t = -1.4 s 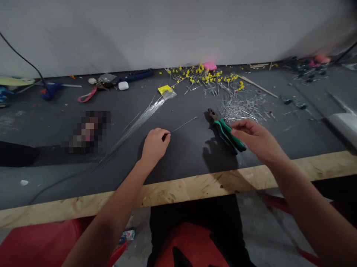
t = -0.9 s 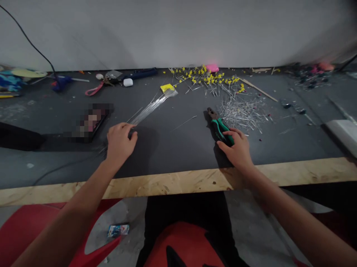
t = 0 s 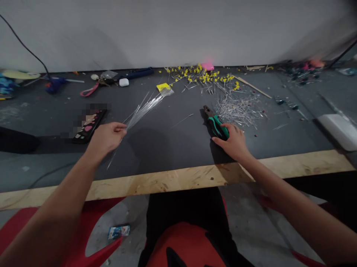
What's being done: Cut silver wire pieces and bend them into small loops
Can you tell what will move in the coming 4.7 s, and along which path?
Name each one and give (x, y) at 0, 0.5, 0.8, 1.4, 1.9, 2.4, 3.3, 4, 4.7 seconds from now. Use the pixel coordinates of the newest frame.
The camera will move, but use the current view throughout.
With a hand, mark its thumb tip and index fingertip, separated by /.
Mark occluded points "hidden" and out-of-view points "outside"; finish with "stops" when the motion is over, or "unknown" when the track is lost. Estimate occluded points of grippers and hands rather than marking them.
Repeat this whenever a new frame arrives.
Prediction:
green and black pliers: (216, 125) (216, 121) (212, 149) (213, 171) (221, 164) (211, 171) (200, 174) (196, 172) (195, 169)
thin silver wire: (128, 124) (120, 129) (159, 141) (182, 160) (174, 147) (185, 156) stops
left hand: (126, 132)/(126, 128) (118, 135)/(123, 132) (152, 150)/(159, 148) (176, 161)/(184, 163) (142, 153)/(135, 145) (183, 157)/(183, 155) (187, 159)/(189, 160) stops
right hand: (214, 137)/(221, 126) (217, 129)/(217, 126) (217, 161)/(209, 153) (220, 195)/(214, 188) (223, 179)/(220, 173) (214, 195)/(211, 187) (210, 203)/(202, 193) (204, 202)/(205, 197) (200, 195)/(197, 189)

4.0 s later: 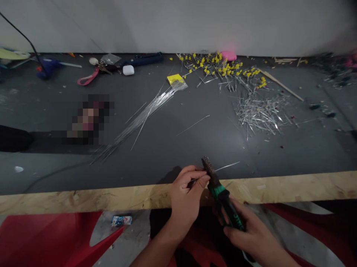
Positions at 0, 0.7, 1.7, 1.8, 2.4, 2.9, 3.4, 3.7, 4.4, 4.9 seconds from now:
green and black pliers: (224, 202) (222, 198) (222, 200) (224, 199) (269, 151) (272, 152) stops
thin silver wire: (205, 175) (203, 172) (199, 170) (195, 165) (182, 164) (177, 172) (175, 166) (169, 163) (162, 165) (161, 165)
left hand: (206, 175)/(208, 176) (205, 174)/(206, 174) (196, 172)/(196, 173) (190, 169)/(190, 170) (179, 167)/(178, 166) (205, 177)/(204, 178) (201, 176)/(198, 177) (195, 175)/(192, 174) (186, 170)/(188, 166) (185, 161)/(185, 156)
right hand: (226, 231)/(228, 224) (221, 219)/(215, 209) (221, 223)/(212, 193) (226, 220)/(216, 193) (269, 158)/(271, 152) (220, 186)/(214, 189) (219, 183)/(215, 188) (228, 151)/(225, 152) (246, 90)/(247, 88) (193, 162)/(191, 162)

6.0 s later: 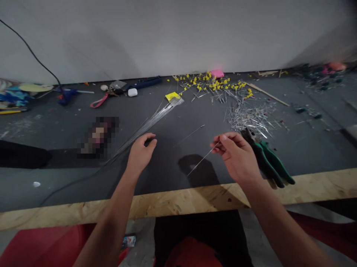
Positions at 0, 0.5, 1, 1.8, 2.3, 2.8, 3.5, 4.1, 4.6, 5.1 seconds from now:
thin silver wire: (205, 156) (195, 121) (190, 122) (189, 122) (189, 123) (191, 124) (189, 111) (189, 111) (190, 114) (182, 121)
left hand: (156, 140)/(156, 136) (173, 127)/(177, 124) (167, 125)/(170, 124) (166, 126)/(169, 125) (170, 129)/(172, 127) (171, 131)/(168, 125) (175, 134)/(174, 127) (174, 136)/(176, 135) (175, 136)/(180, 129) (163, 124)/(165, 121)
right hand: (223, 136)/(224, 138) (222, 112)/(222, 115) (213, 114)/(213, 115) (218, 115)/(216, 116) (221, 116)/(218, 117) (220, 119)/(222, 117) (211, 122)/(208, 120) (211, 128)/(211, 131) (211, 128)/(215, 133) (197, 143)/(199, 145)

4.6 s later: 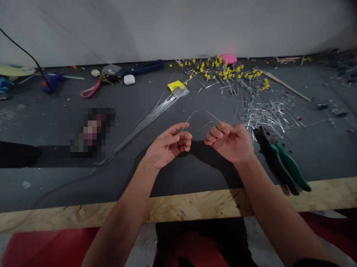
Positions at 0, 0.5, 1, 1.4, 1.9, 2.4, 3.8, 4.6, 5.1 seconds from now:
thin silver wire: (201, 111) (190, 118) (185, 130) (184, 135) (186, 135) (189, 136) (192, 137) (195, 138) (202, 145)
left hand: (181, 137)/(187, 128) (167, 121)/(168, 117) (178, 125)/(179, 124) (186, 131)/(187, 134) (187, 132)/(187, 137) (189, 133)/(189, 136) (187, 132)/(188, 136) (192, 136)/(199, 137) (199, 146)/(202, 146)
right hand: (225, 128)/(229, 135) (206, 145)/(210, 148) (197, 148)/(197, 150) (198, 149)/(189, 135) (198, 142)/(189, 136) (202, 133)/(192, 138) (209, 129)/(202, 137) (206, 127)/(202, 137) (209, 124)/(211, 139)

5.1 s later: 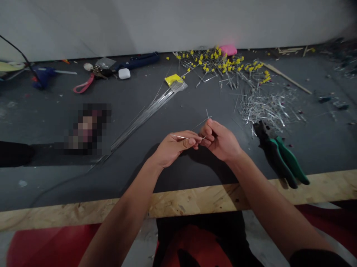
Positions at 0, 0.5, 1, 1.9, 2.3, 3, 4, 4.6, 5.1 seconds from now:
thin silver wire: (200, 140) (203, 138) (205, 138) (208, 136) (209, 135) (207, 133) (193, 132) (194, 133) (195, 130)
left hand: (197, 142)/(200, 141) (199, 142)/(201, 140) (200, 142)/(202, 141) (198, 140)/(201, 139) (197, 141)/(200, 140) (187, 130)/(189, 131) (175, 120)/(180, 122) (176, 121)/(182, 123) (171, 119)/(178, 118)
right hand: (208, 119)/(210, 134) (210, 115)/(217, 131) (215, 111)/(222, 128) (221, 109)/(229, 125) (224, 107)/(231, 123) (228, 106)/(234, 121) (215, 114)/(208, 126) (218, 112)/(214, 126) (216, 113)/(217, 115)

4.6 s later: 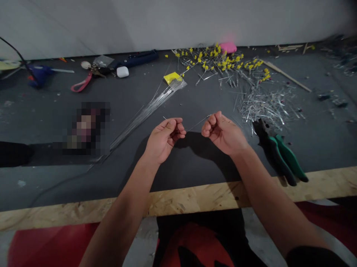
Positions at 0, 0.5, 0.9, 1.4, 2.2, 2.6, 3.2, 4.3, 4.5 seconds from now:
thin silver wire: (193, 131) (194, 128) (194, 126) (194, 129) (195, 144) (196, 151) (192, 153) (193, 143) (191, 136)
left hand: (176, 120)/(181, 122) (170, 117)/(178, 117) (176, 120)/(178, 114) (173, 118)/(178, 122) (182, 128)/(187, 132) (186, 130)/(188, 138) (188, 132)/(187, 140) (180, 125)/(180, 125) (176, 122)/(176, 121)
right hand: (218, 111)/(214, 124) (216, 112)/(216, 113) (211, 114)/(216, 113) (208, 117)/(213, 111) (199, 128)/(198, 120) (194, 136)/(190, 133) (192, 140)/(187, 137) (196, 128)/(197, 124) (199, 125)/(198, 120)

